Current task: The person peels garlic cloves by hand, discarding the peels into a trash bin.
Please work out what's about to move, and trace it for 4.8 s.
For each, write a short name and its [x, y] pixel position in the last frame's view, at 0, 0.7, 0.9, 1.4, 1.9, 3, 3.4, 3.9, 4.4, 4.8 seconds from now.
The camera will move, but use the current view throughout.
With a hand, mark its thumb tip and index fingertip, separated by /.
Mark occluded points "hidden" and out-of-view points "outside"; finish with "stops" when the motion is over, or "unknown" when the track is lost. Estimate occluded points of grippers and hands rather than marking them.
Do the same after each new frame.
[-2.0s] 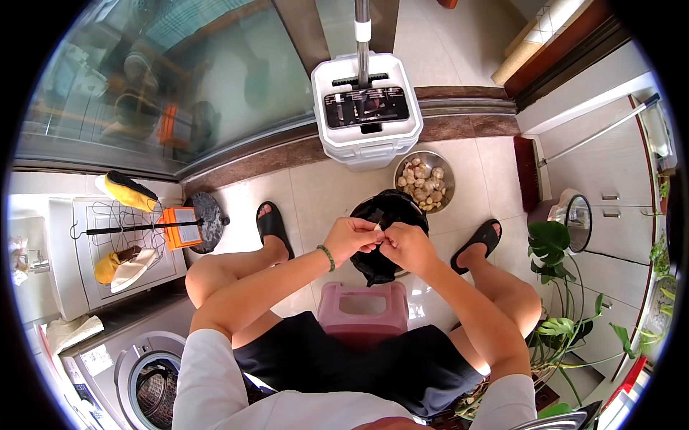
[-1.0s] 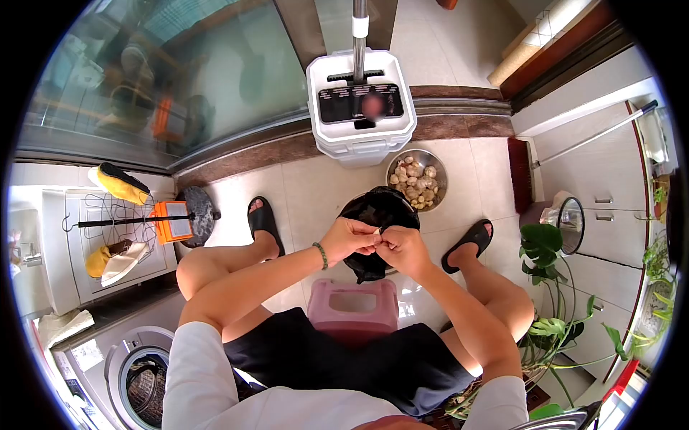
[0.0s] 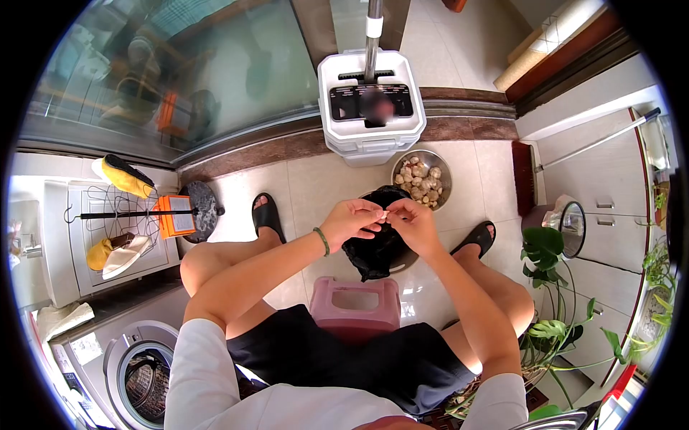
garlic clove: [383, 215] [380, 219] [382, 218] hidden hidden [375, 363] [359, 209] [355, 190] [361, 191] [362, 196]
left hand: [380, 213]/[382, 212] [377, 225]/[376, 226] [378, 223]/[378, 222] [385, 352]/[395, 361] [373, 351]/[384, 365] [370, 349]/[378, 338] [363, 217]/[372, 199] [358, 195]/[362, 184] [360, 196]/[365, 185] [363, 204]/[368, 193]
right hand: [390, 215]/[389, 213] [385, 223]/[386, 219] [387, 220]/[389, 217] [383, 213]/[381, 218] [376, 216]/[380, 221] [376, 218]/[380, 223] [402, 190]/[397, 198] [419, 168]/[410, 179] [420, 166]/[412, 178] [425, 173]/[417, 184]

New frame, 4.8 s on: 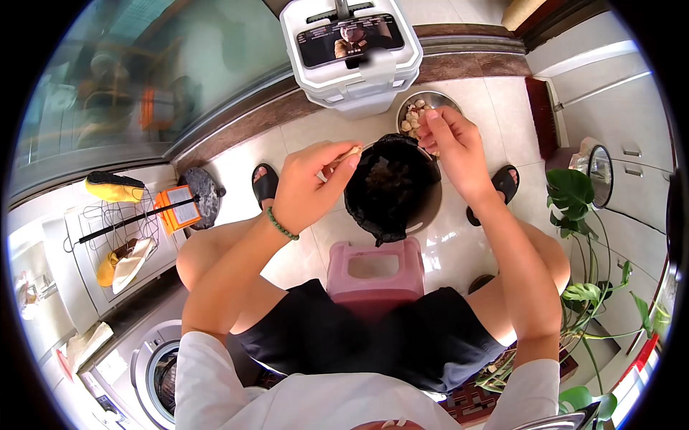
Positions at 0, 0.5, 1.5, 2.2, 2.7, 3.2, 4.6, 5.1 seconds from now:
garlic clove: [351, 152] [359, 151] [379, 154] [372, 151] [377, 160] [384, 167] [380, 156] [382, 164]
left hand: [353, 161]/[358, 147] [361, 161]/[361, 148] [373, 152]/[376, 149] [368, 150]/[376, 149] [375, 163]/[378, 161] [381, 169]/[388, 165] [376, 160]/[384, 149] [379, 165]/[390, 158]
right hand: [430, 111]/[423, 127] [441, 116]/[430, 130] [397, 163]/[392, 159] [391, 167]/[388, 159] [393, 174]/[395, 168] [391, 178]/[394, 175] [396, 167]/[397, 162] [409, 148]/[414, 145]

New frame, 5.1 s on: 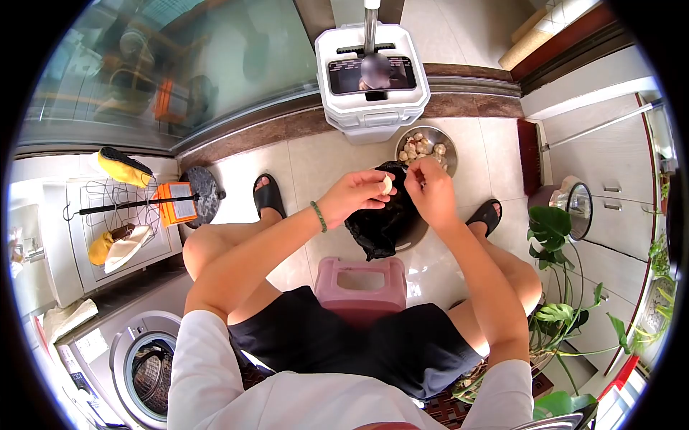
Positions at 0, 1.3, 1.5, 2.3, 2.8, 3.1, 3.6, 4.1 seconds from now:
garlic clove: [386, 185] [384, 181] [388, 182] [383, 182] [385, 186] [382, 187] [377, 184] [374, 191]
right hand: [410, 174]/[414, 172] [398, 191]/[401, 189] [399, 190]/[404, 190] [400, 198]/[402, 192] [396, 196]/[403, 191] [390, 196]/[394, 187] [390, 192]/[390, 188] [397, 187]/[398, 184]

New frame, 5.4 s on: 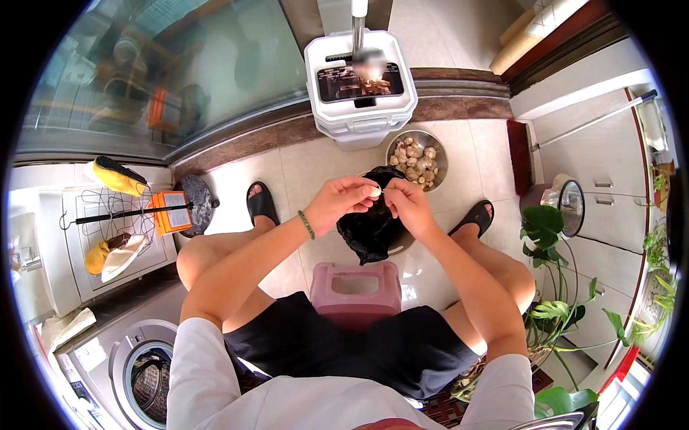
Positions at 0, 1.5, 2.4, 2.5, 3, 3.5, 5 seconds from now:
garlic clove: [376, 192] [376, 202] [368, 193] [365, 193] [358, 181] [366, 187] [376, 198]
left hand: [366, 189]/[375, 187] [373, 203]/[375, 197] [365, 199]/[368, 188] [363, 201]/[367, 188] [358, 186]/[361, 174] [363, 191]/[367, 182] [376, 199]/[375, 195]
right hand: [390, 192]/[389, 202] [379, 198]/[379, 201] [371, 194]/[374, 196] [369, 196]/[372, 196] [377, 195]/[377, 197] [378, 200]/[376, 195] [380, 196]/[384, 195]

